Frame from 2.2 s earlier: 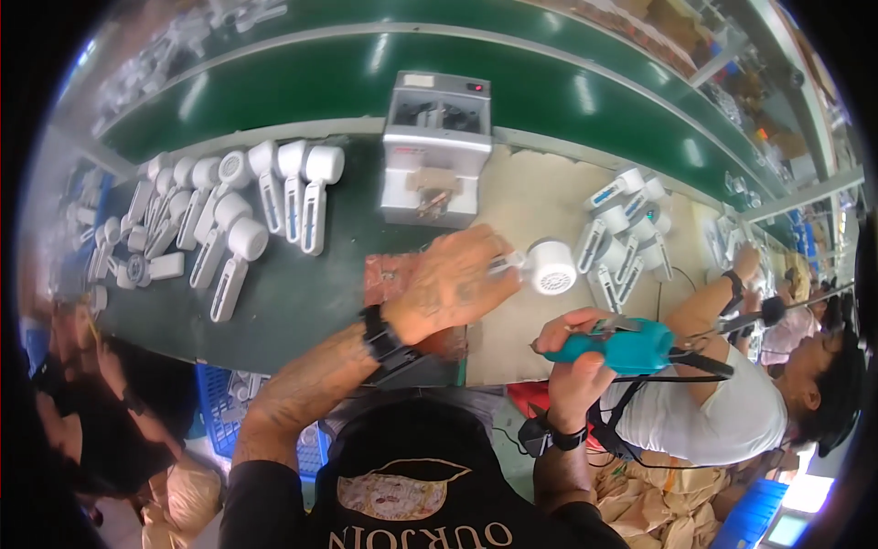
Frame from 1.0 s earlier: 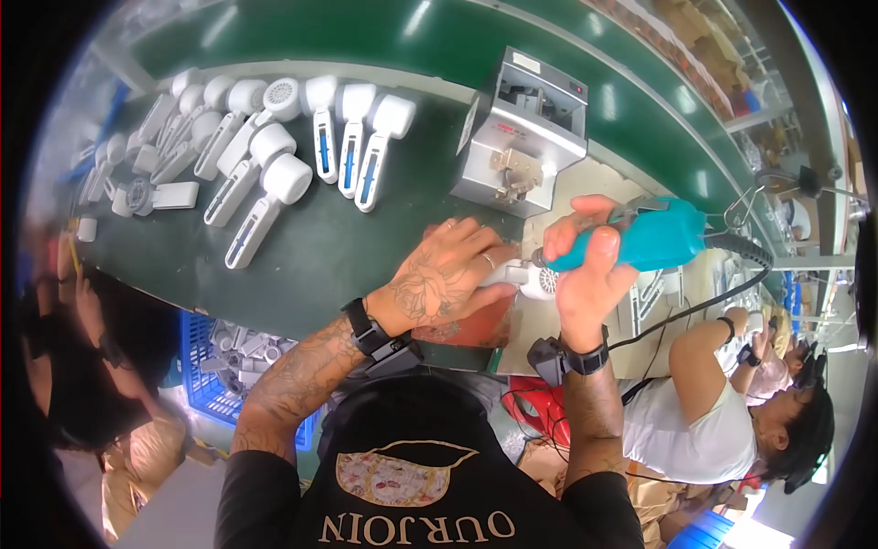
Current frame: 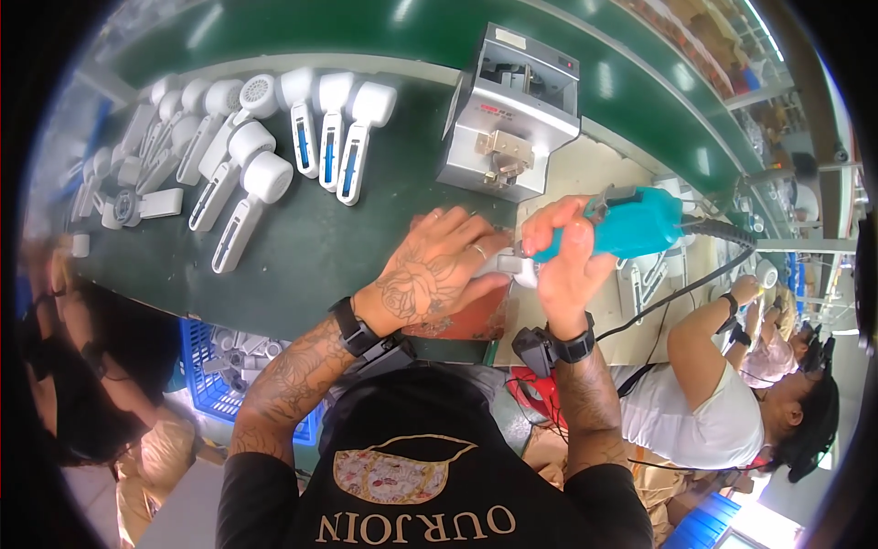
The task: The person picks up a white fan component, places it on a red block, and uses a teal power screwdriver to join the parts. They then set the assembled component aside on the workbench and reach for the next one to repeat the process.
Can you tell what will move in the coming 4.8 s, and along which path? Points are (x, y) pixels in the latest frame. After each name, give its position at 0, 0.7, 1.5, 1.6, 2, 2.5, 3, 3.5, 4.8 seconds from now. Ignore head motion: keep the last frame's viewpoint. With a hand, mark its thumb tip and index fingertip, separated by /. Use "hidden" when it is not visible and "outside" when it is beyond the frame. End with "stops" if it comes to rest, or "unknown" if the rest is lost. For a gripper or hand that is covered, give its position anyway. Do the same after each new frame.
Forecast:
teal power screwdriver: (617, 226) (604, 128) (619, 266) (616, 269) (616, 259) (651, 345) (637, 360) (652, 397) (632, 289)
white handheld fan: (505, 265) (498, 264) (500, 267) (501, 267) (493, 271) (104, 249) (110, 242) stops
white handheld fan: (663, 249) (663, 249) (663, 249) (663, 249) (663, 249) (663, 249) (663, 249) (639, 232) (500, 287)
left hand: (496, 279)/(505, 239) (493, 281)/(503, 244) (489, 279)/(503, 242) (490, 278)/(505, 241) (484, 282)/(499, 254) (124, 257)/(109, 255) (261, 190)/(241, 152) (617, 251)/(623, 214) (493, 292)/(508, 254)
right hand: (577, 225)/(557, 216) (558, 113)/(541, 113) (581, 264)/(560, 245) (576, 269)/(556, 251) (582, 265)/(563, 242) (674, 351)/(632, 311) (609, 374)/(593, 321) (627, 411)/(617, 356) (620, 302)/(576, 238)

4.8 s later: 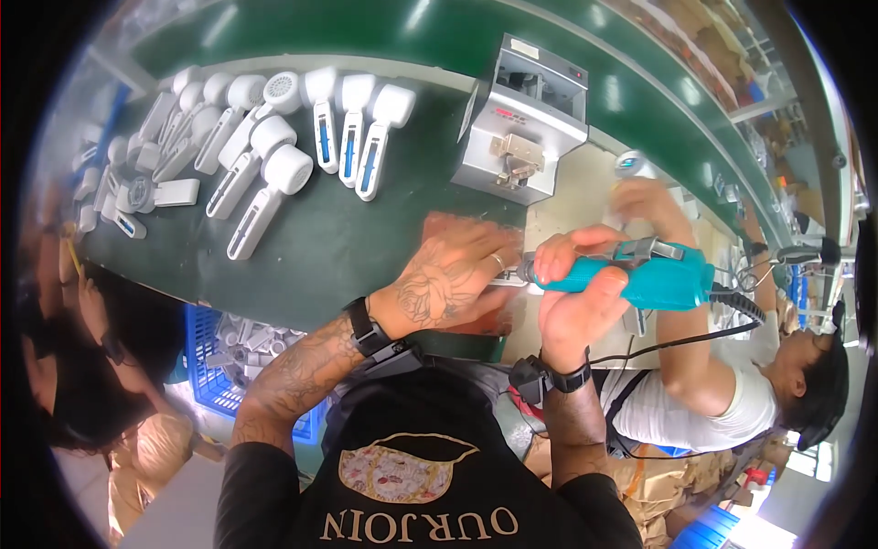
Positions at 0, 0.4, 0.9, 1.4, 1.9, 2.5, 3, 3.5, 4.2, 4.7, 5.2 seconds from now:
teal power screwdriver: (637, 277) (639, 279) (654, 276) (616, 124) (647, 215) (624, 224) (642, 183) (615, 144) (625, 261) (678, 323) (653, 337)
white handheld fan: (510, 277) (514, 277) (517, 274) (501, 259) (518, 258) (513, 258) (515, 257) (509, 258) (515, 261) (492, 304) (117, 160)
left hand: (502, 288)/(518, 251) (497, 294)/(507, 258) (506, 287)/(512, 259) (503, 275)/(513, 242) (507, 275)/(515, 240) (505, 276)/(511, 241) (505, 271)/(515, 241) (497, 266)/(510, 241) (499, 271)/(515, 242) (473, 302)/(491, 282) (127, 161)/(115, 165)
right hand: (625, 286)/(583, 232) (619, 289)/(576, 230) (651, 291)/(596, 220) (580, 106)/(557, 109) (615, 190)/(582, 179) (590, 211)/(568, 205) (602, 159)/(576, 158) (580, 134)/(557, 137) (589, 258)/(570, 247) (691, 331)/(657, 279) (661, 346)/(622, 305)

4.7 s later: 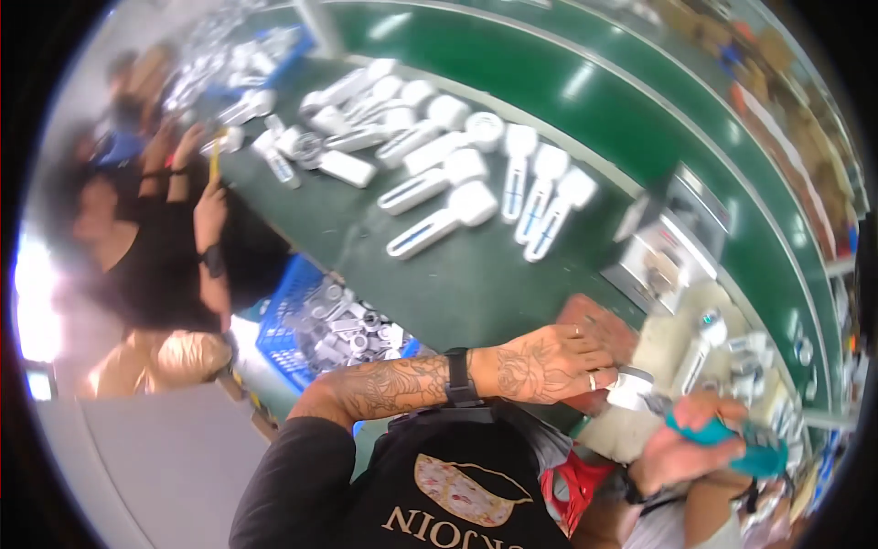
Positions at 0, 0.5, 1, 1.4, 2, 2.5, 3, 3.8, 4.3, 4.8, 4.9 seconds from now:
teal power screwdriver: (730, 442) (707, 449) (700, 471) (687, 485) (733, 441) (718, 393) (714, 392) (751, 314) (732, 275) (726, 358) (721, 355)
white handheld fan: (610, 384) (293, 107) hidden hidden hidden hidden hidden hidden hidden hidden hidden
white handheld fan: (701, 349) (701, 349) (701, 349) (699, 336) (628, 366) (615, 369) (613, 370) (622, 359) stops
left hand: (581, 379)/(604, 368) (300, 113)/(283, 110) (642, 295)/(645, 280) (698, 357)/(687, 329) (612, 372)/(630, 357) (609, 378)/(626, 353) (604, 375)/(610, 357) (610, 366)/(630, 339) stops
right hand: (737, 450)/(727, 403) (711, 457)/(693, 418) (689, 482)/(685, 432) (671, 492)/(671, 443) (731, 456)/(712, 390) (712, 408)/(687, 345) (704, 407)/(682, 338) (745, 303)/(714, 267) (712, 260)/(695, 254) (710, 348)/(691, 321) (704, 348)/(686, 325)

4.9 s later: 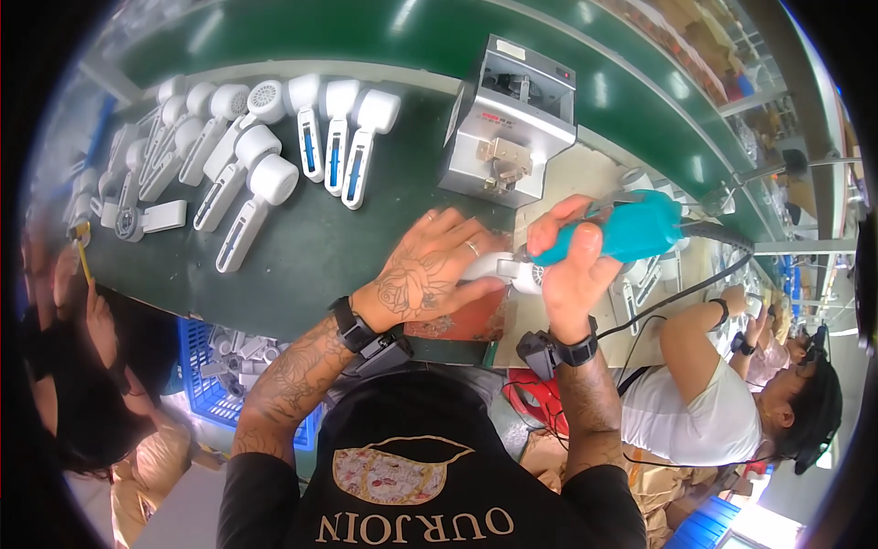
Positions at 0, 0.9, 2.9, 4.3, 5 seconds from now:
teal power screwdriver: (617, 231) (597, 132) (644, 327) (635, 308) (605, 131)
white handheld fan: (499, 269) (489, 269) (64, 203) hidden hidden
white handheld fan: (627, 205) (627, 205) hidden (541, 272) (491, 268)
left hand: (493, 284)/(498, 249) (493, 283)/(498, 250) (121, 158)/(106, 152) (523, 289)/(531, 269) (496, 287)/(502, 246)
right hand: (589, 231)/(560, 209) (562, 118)/(541, 116) (650, 340)/(613, 303) (616, 315)/(591, 278) (574, 111)/(549, 110)

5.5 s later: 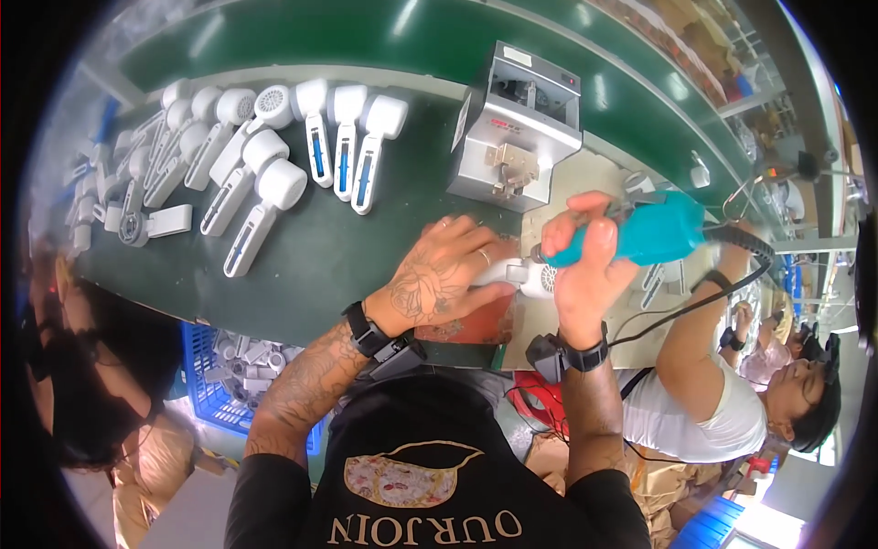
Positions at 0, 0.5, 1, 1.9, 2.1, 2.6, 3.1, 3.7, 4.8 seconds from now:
teal power screwdriver: (637, 233) (620, 238) (638, 163) (626, 270) (619, 267) (670, 318) (637, 342) (653, 364) (598, 141)
white handheld fan: (512, 273) (509, 273) (510, 271) (508, 272) (510, 271) (509, 308) hidden hidden hidden
white handheld fan: (620, 210) (620, 210) (620, 210) (620, 210) (620, 210) (620, 210) (620, 210) (609, 211) (498, 274)
left hand: (502, 290)/(510, 255) (502, 289)/(511, 251) (502, 289)/(508, 254) (498, 282)/(508, 251) (500, 283)/(511, 251) (477, 307)/(492, 285) (157, 157)/(142, 145) (607, 233)/(598, 209) (503, 290)/(511, 255)
right hand: (599, 213)/(572, 199) (587, 230)/(565, 228) (600, 144)/(571, 142) (601, 266)/(573, 245) (590, 268)/(567, 255) (677, 322)/(635, 289) (628, 354)/(598, 314) (630, 372)/(614, 327) (564, 124)/(544, 127)

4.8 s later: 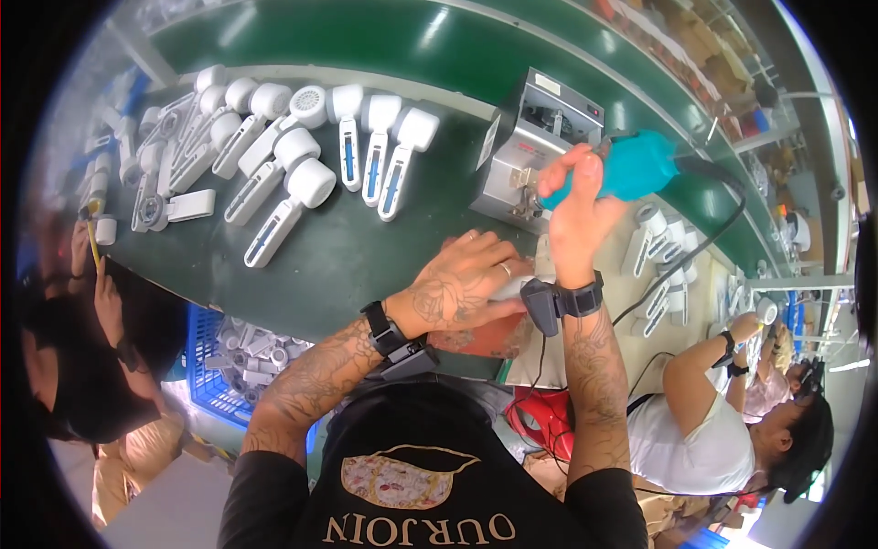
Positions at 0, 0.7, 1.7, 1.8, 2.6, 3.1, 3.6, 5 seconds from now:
teal power screwdriver: (617, 170) (631, 259) (613, 172) (621, 182) (631, 292) (676, 371) (653, 378) (631, 156)
white handheld fan: (512, 288) (524, 290) (517, 289) (521, 289) (529, 288) (415, 237) hidden hidden
white handheld fan: (642, 237) (642, 237) (642, 237) (642, 237) (642, 237) (642, 237) (642, 237) (514, 283)
left hand: (515, 305)/(526, 271) (516, 306)/(522, 269) (513, 304)/(521, 270) (511, 302)/(521, 269) (514, 294)/(523, 269) (399, 256)/(389, 227) (242, 104)/(238, 74) (511, 298)/(525, 266)
right hand: (588, 152)/(568, 153) (603, 250)/(578, 238) (586, 161)/(564, 165) (587, 165)/(564, 169) (599, 289)/(579, 279) (702, 386)/(656, 345) (643, 384)/(623, 341) (608, 143)/(577, 141)

